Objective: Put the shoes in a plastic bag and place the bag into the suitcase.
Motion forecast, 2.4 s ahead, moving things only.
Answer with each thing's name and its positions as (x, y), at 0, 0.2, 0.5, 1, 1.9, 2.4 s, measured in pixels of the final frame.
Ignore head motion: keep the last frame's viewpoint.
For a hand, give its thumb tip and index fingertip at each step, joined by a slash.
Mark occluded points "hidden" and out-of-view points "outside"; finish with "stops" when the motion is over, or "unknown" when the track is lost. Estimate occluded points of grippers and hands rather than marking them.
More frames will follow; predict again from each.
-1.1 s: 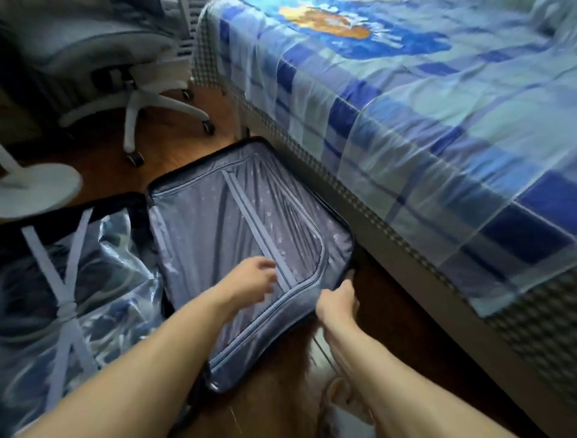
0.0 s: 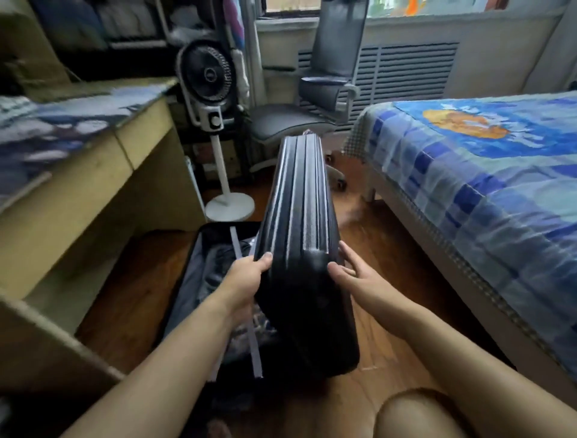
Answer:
black ribbed hard-shell suitcase: (284, 266) (265, 273) (233, 284) (233, 282) (224, 288) (236, 274)
left hand: (270, 256)/(278, 263) (199, 291)/(209, 297) (130, 312)/(145, 310) (175, 273)/(149, 269) (150, 318)/(129, 330) (175, 316)/(154, 317)
right hand: (324, 265)/(336, 242) (298, 279)/(313, 266) (271, 305)/(293, 287) (274, 293)/(292, 281) (275, 297)/(300, 289) (292, 278)/(315, 273)

